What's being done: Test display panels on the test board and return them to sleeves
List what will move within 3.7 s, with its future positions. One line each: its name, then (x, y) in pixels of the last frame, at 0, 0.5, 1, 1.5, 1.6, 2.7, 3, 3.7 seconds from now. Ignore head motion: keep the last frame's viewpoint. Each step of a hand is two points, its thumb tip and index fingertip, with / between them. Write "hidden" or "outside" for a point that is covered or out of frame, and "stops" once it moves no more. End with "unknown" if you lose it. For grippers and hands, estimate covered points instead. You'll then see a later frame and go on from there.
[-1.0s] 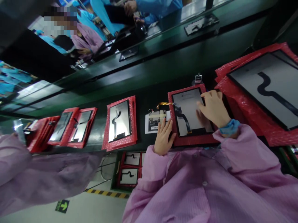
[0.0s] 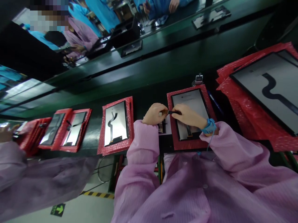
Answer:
display panel with flex cable: (191, 114) (191, 114) (191, 114) (191, 114) (191, 114) (191, 112) (174, 116) hidden
red bubble-wrap sleeve: (192, 118) (192, 118) (192, 118) (192, 118) (192, 118) (195, 117) (176, 120) hidden
orange ribbon cable: (166, 112) (166, 113) (166, 113) (163, 103) (154, 101) (157, 100) stops
left hand: (167, 113)/(167, 113) (170, 114)/(167, 117) (170, 113)/(167, 117) (162, 103)/(164, 106) (151, 102)/(152, 95) (177, 127)/(163, 118) unknown
right hand: (172, 114)/(173, 115) (172, 115)/(173, 116) (172, 114)/(173, 115) (174, 109)/(177, 113) (179, 99)/(182, 105) (203, 79)/(208, 78) (195, 84)/(197, 84) (185, 92)/(185, 94)

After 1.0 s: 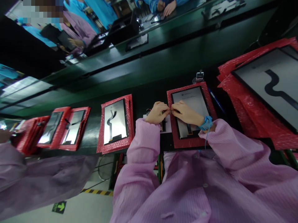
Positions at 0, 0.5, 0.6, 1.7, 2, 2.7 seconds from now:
display panel with flex cable: (191, 111) (191, 111) (191, 111) (192, 110) (174, 114) hidden
red bubble-wrap sleeve: (192, 115) (192, 115) (192, 115) (194, 114) (175, 117) hidden
orange ribbon cable: (166, 111) (163, 101) (154, 98) (157, 98) stops
left hand: (170, 111)/(167, 115) (162, 101)/(164, 104) (151, 99)/(152, 92) (177, 125)/(163, 117) unknown
right hand: (172, 112)/(174, 113) (174, 106)/(178, 111) (179, 97)/(182, 103) (204, 76)/(209, 75) (196, 81)/(197, 81) (186, 90)/(185, 91)

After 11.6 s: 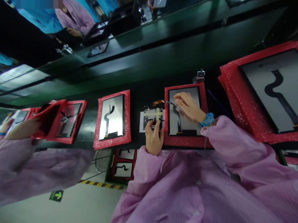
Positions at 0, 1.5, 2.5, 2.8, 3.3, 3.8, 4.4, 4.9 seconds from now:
display panel with flex cable: (185, 111) (159, 109) (171, 103) (174, 104) (170, 104) (174, 107) (173, 106) (171, 105)
clear protective film: hidden hidden hidden hidden hidden hidden (179, 117) (175, 103)
left hand: (161, 129)/(160, 122) (150, 99)/(154, 91) (148, 106)/(164, 101) (154, 111)/(159, 105) (146, 111)/(158, 106) (149, 115)/(157, 111) unknown
right hand: (176, 100)/(174, 100) (165, 120)/(166, 109) (178, 126)/(193, 98) (160, 121)/(163, 90) (174, 121)/(172, 111) (207, 76)/(205, 73) (197, 131)/(197, 134) (163, 87)/(167, 89)

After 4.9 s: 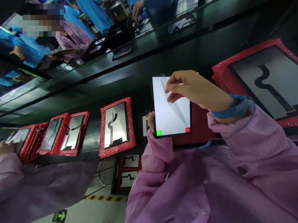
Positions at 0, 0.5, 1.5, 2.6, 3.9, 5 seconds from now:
display panel with flex cable: (172, 106) hidden hidden hidden (190, 110) (186, 114)
clear protective film: (176, 102) (179, 98) (200, 109) hidden hidden hidden
orange ribbon cable: hidden hidden hidden (157, 100) (157, 100) (157, 108)
right hand: (163, 89)/(167, 90) (170, 70)/(176, 75) (205, 80)/(206, 84) (188, 87)/(177, 75) (193, 94)/(186, 85) (172, 106)/(174, 107)

